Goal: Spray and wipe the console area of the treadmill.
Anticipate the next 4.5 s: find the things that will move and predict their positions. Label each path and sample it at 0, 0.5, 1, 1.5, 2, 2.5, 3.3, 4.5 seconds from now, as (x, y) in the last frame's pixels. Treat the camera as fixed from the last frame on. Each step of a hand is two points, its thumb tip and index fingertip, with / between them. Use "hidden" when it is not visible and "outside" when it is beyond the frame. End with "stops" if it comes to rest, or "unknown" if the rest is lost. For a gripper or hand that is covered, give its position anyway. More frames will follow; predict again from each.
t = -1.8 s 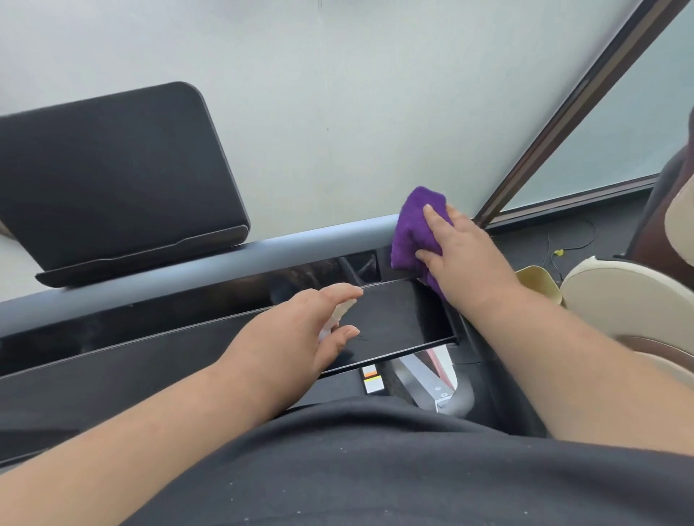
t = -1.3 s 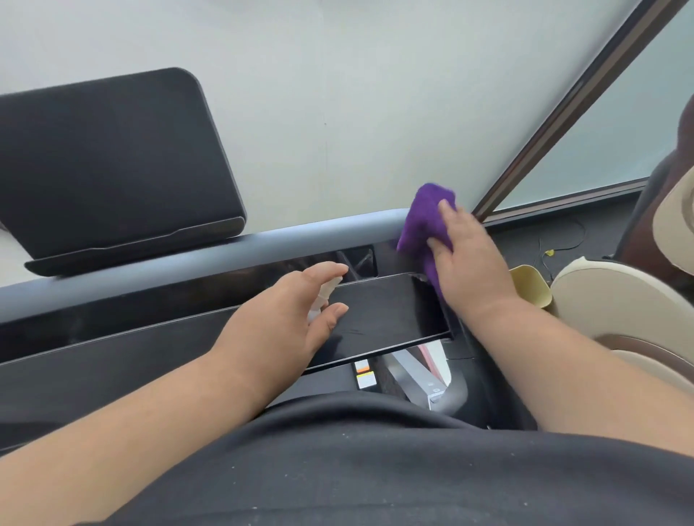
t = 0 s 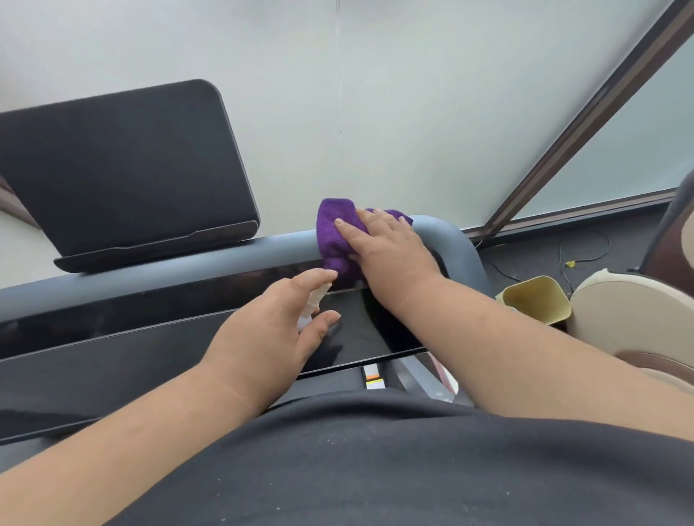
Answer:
purple towel: (347, 231) (432, 239) (482, 339) (456, 275) (471, 300) (505, 384) (477, 308) outside
small white spray bottle: (311, 306) (336, 302) (386, 315) (412, 340) (410, 330) (435, 339) (438, 339) (303, 511)
left hand: (332, 316)/(328, 271) (356, 312)/(352, 269) (404, 326)/(412, 288) (431, 354)/(443, 314) (428, 347)/(437, 306) (450, 357)/(463, 316) (455, 359)/(470, 318) outside
right hand: (353, 248)/(340, 214) (426, 242)/(438, 206) (473, 354)/(501, 304) (451, 281)/(473, 240) (455, 311)/(486, 266) (486, 407)/(525, 355) (460, 328)/(494, 281) outside/(395, 487)

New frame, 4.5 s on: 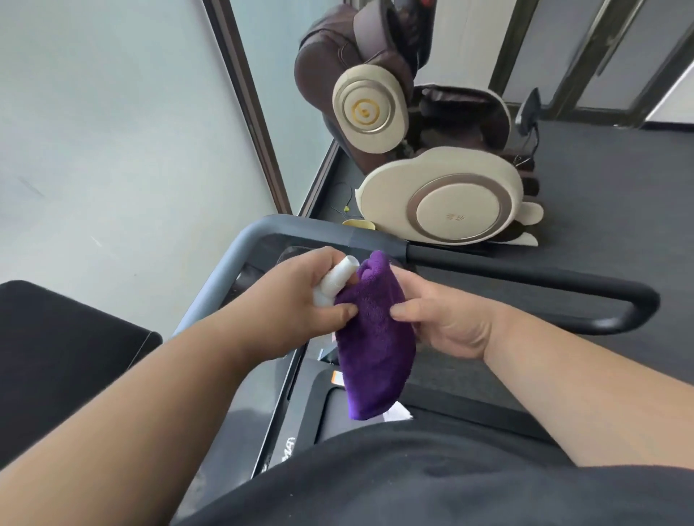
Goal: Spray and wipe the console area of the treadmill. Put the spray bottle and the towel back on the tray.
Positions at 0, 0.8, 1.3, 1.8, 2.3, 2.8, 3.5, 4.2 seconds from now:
purple towel: (375, 334) outside outside outside outside outside (596, 156) (519, 141)
small white spray bottle: (329, 287) (682, 352) outside outside outside outside (582, 165) (522, 154)
left hand: (354, 310)/(351, 289) outside outside outside outside outside (587, 150)/(588, 144) (515, 139)/(512, 135)
right hand: (384, 317)/(360, 280) outside outside outside outside outside (592, 164)/(583, 150) (520, 151)/(513, 140)

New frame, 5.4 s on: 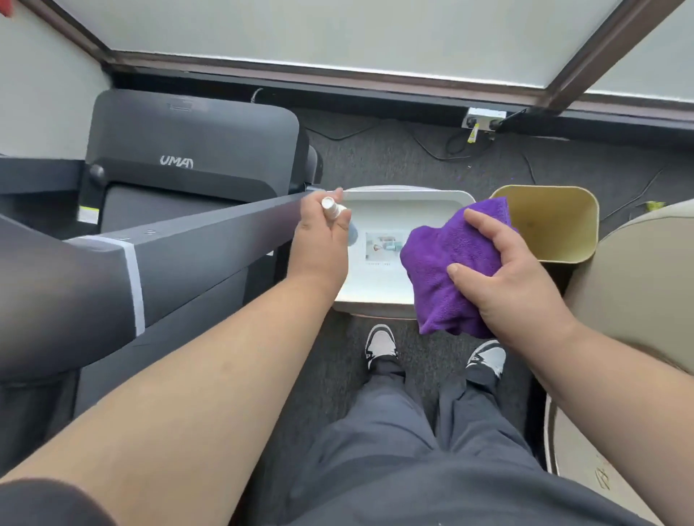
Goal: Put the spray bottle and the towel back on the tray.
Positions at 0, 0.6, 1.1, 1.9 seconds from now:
purple towel: (455, 269) (421, 253) (576, 242) (610, 218)
left hand: (341, 212)/(335, 202) (344, 212)/(330, 192) (544, 223)/(513, 186) (588, 239)/(579, 196)
right hand: (447, 264)/(464, 210) (414, 258)/(425, 207) (632, 217)/(620, 172) (625, 233)/(625, 207)

